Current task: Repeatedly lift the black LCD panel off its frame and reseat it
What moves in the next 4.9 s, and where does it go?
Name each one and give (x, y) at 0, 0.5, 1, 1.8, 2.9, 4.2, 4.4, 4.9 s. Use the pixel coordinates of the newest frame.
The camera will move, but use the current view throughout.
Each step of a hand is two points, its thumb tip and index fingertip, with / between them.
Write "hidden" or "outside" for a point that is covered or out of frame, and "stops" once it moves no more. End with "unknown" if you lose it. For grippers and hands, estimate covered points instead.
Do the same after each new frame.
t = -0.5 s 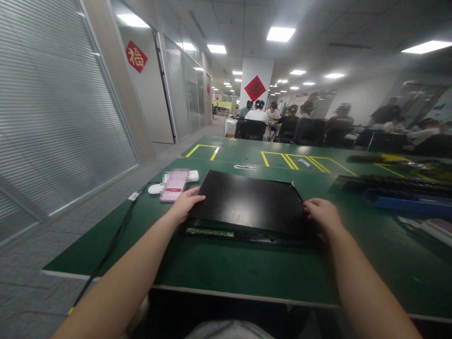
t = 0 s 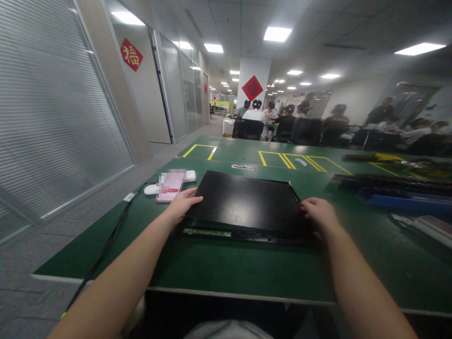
left hand: (206, 200)/(206, 190) (204, 199)/(204, 187) (203, 199)/(205, 187) (204, 198)/(201, 192) (202, 194)/(202, 182) (203, 201)/(201, 192) (202, 203)/(202, 198) (201, 205)/(201, 199)

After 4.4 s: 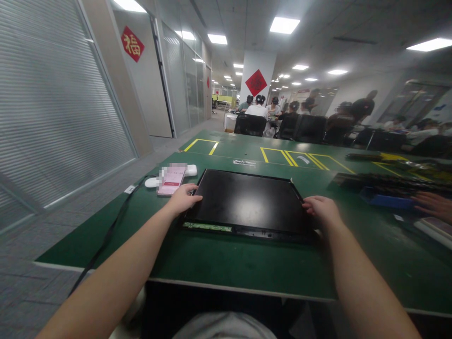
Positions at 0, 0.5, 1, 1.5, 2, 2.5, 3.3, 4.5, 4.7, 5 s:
left hand: (203, 197)/(202, 193) (202, 200)/(202, 194) (201, 199)/(200, 192) (205, 208)/(206, 192) (199, 221)/(211, 203) (200, 221)/(212, 203) (203, 217)/(212, 203) (193, 200)/(208, 197) stops

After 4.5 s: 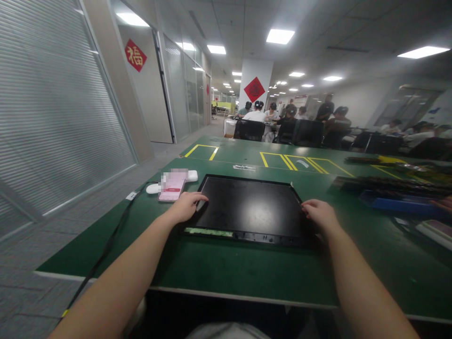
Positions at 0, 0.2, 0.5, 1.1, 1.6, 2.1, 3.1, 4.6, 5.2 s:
left hand: (194, 205)/(209, 202) (194, 204)/(209, 202) (197, 204)/(208, 200) (201, 226)/(209, 203) (203, 218)/(207, 199) (198, 204)/(204, 194) (197, 198)/(200, 187) (200, 196)/(201, 187) (203, 191)/(204, 179)
right hand: (306, 209)/(301, 207) (305, 209)/(301, 208) (305, 209)/(301, 208) (305, 208)/(300, 207) (305, 208)/(300, 207) (305, 207)/(301, 206) (303, 209)/(300, 208) (300, 209)/(297, 205) (301, 200)/(299, 202)

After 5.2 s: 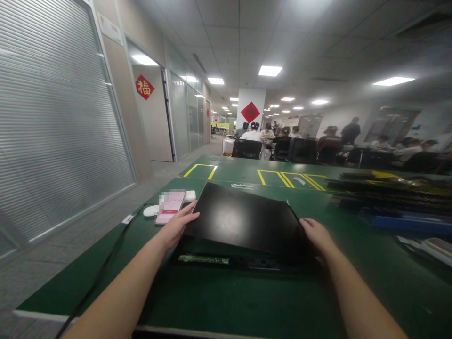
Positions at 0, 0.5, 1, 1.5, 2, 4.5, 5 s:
black LCD panel: (246, 220) (246, 207) (272, 206) (300, 210) (331, 214) (324, 215) (319, 207)
left hand: (202, 213)/(203, 200) (192, 206)/(194, 194) (201, 211)/(202, 207) (203, 229)/(207, 218) stops
right hand: (301, 220)/(299, 221) (304, 213)/(296, 212) (332, 213)/(330, 211) unknown

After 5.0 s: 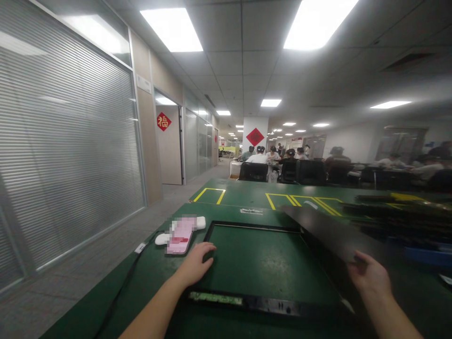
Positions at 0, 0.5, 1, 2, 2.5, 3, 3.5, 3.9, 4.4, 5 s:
black LCD panel: (338, 235) (290, 223) (259, 235) (255, 246) (254, 246) (257, 249) (258, 249) (258, 251) stops
left hand: (211, 260)/(218, 250) (207, 232)/(213, 231) (199, 236)/(201, 226) (209, 243)/(211, 230) (211, 246)/(212, 231) (215, 250)/(216, 235) (215, 250)/(216, 235) (216, 252)/(217, 237) (217, 257)/(215, 242) (216, 259)/(214, 243)
right hand: (353, 251)/(357, 247) (348, 245)/(339, 235) (322, 251)/(315, 248) (322, 250)/(319, 247) (324, 253)/(320, 250) (326, 255)/(323, 251) (326, 257)/(322, 253) (326, 258)/(322, 255) (325, 257)/(320, 257) (321, 259)/(317, 259)

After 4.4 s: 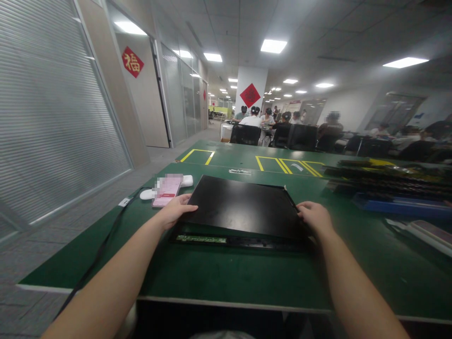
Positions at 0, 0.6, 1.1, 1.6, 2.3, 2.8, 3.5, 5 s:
left hand: (202, 209)/(200, 197) (201, 211)/(200, 198) (201, 211)/(199, 196) (198, 204)/(198, 196) (196, 201)/(197, 194) (195, 207)/(196, 202) (195, 210)/(194, 205) (193, 234)/(207, 209)

